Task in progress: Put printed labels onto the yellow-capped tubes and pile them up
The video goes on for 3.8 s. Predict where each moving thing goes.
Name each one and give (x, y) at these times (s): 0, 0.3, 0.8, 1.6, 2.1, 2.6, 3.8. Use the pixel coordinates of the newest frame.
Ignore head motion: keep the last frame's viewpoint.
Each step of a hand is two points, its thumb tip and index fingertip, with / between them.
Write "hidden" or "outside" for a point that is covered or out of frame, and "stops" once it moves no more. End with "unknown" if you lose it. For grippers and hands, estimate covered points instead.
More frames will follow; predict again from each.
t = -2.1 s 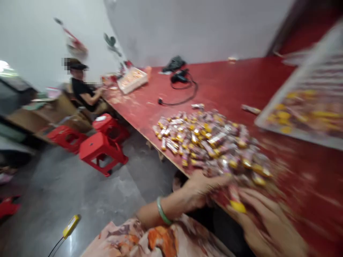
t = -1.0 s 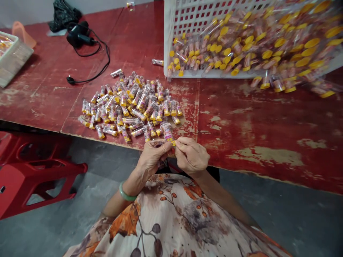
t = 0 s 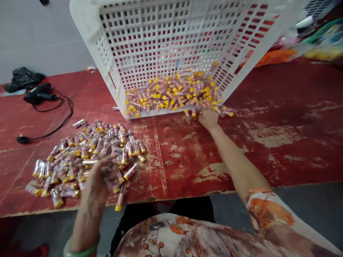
yellow-capped tube: hidden (193, 150) (152, 164) (147, 172) (156, 198) (154, 192) (142, 183)
printed label sleeve: hidden (146, 179) (142, 176) (134, 185) (138, 183) (143, 183) (141, 181)
left hand: (113, 158)/(116, 154) (151, 162)/(153, 163) (154, 179)/(157, 172) (131, 183)/(131, 184) (136, 178)/(132, 187) (139, 179)/(138, 187) (146, 191)/(147, 191)
right hand: (202, 113)/(201, 110) (192, 142)/(192, 147) (148, 169)/(152, 161) (139, 177)/(143, 169) (157, 202)/(152, 194) (153, 198)/(151, 192) (151, 189)/(147, 189)

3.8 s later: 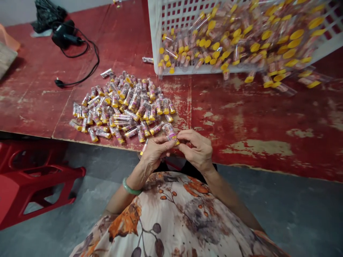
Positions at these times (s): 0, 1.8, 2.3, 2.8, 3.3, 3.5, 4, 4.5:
yellow-capped tube: hidden hidden (183, 151) (201, 151) (201, 149) (192, 146) (179, 143) (177, 140)
printed label sleeve: hidden hidden (169, 138) (177, 133) (177, 134) (179, 136) (178, 141) (176, 138)
left hand: (176, 141)/(175, 143) (152, 131)/(157, 123) (166, 136)/(164, 137) (173, 130)/(170, 133) (171, 130)/(170, 133) (171, 131)/(173, 135) (179, 141)/(179, 141) (182, 144)/(182, 143)

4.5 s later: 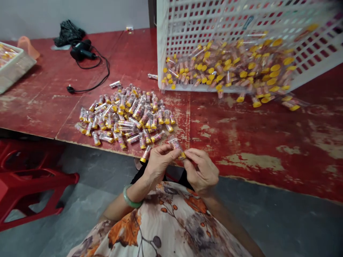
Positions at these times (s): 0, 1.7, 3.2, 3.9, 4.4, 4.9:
right hand: (187, 159)/(185, 154) (232, 46)/(245, 31) outside outside unknown

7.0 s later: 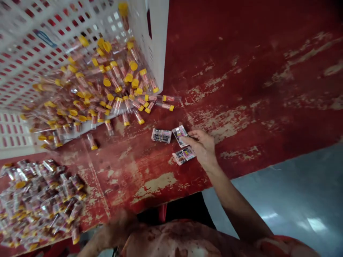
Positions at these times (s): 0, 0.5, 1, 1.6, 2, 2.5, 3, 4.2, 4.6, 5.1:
stack of printed labels: (161, 135) (164, 136) (160, 142) (157, 150) stops
stack of printed labels: (181, 136) (193, 137) (202, 140) (151, 210) (137, 215) (137, 223) (121, 233) (111, 237) (123, 242) (124, 239)
stack of printed labels: (184, 155) (184, 155) (184, 155) (184, 155) (180, 157) (174, 173) (164, 180) stops
right hand: (183, 137)/(188, 136) (194, 139)/(199, 136) (205, 145)/(209, 143) (163, 217)/(162, 212) (185, 165)/(181, 158) (176, 185)/(173, 177) (127, 248)/(123, 239) outside (122, 245)/(121, 245) (129, 241)/(126, 241)

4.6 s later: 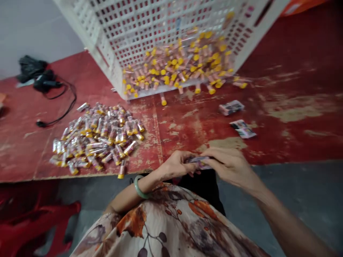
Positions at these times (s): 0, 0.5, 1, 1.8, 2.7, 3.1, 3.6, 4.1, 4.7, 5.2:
yellow-capped tube: (163, 99) (163, 99) (163, 99) (163, 99) (163, 99) (162, 101) (171, 126) (174, 135) (171, 136) (172, 163)
stack of printed labels: (197, 161) (201, 156) (220, 133) (227, 136) (226, 141) stops
small bunch of printed labels: hidden hidden hidden hidden (189, 150) (151, 152) (141, 151) (143, 150) (142, 151) (151, 151)
left hand: (205, 167)/(206, 165) (175, 160)/(181, 158) unknown
right hand: (202, 156)/(198, 159) (211, 154)/(209, 151) (231, 136)/(226, 137) (230, 136)/(231, 138) (197, 155)/(199, 156) (165, 101)/(167, 101) (166, 127)/(164, 123) (167, 135)/(163, 132) (165, 137)/(162, 135) (163, 156)/(164, 162)

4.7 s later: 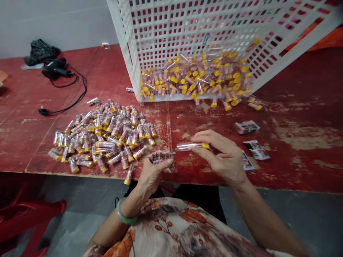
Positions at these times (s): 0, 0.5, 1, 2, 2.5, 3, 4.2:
yellow-capped tube: (193, 147) (189, 174) (214, 155) (197, 158) (202, 212) (210, 185) (207, 179)
small bunch of printed labels: (162, 158) (171, 159) (168, 161) (169, 166) (163, 159) (170, 157) (172, 157)
left hand: (174, 160)/(169, 154) (182, 162)/(176, 158) (182, 167)/(174, 158) (185, 173)/(178, 162) (175, 158)/(168, 155) (177, 153)/(173, 152) (177, 153)/(171, 151)
right hand: (196, 148)/(193, 146) (183, 167)/(182, 173) (211, 152)/(208, 152) (196, 154)/(192, 155) (202, 216)/(195, 204) (210, 189)/(215, 183) (203, 170)/(197, 162)

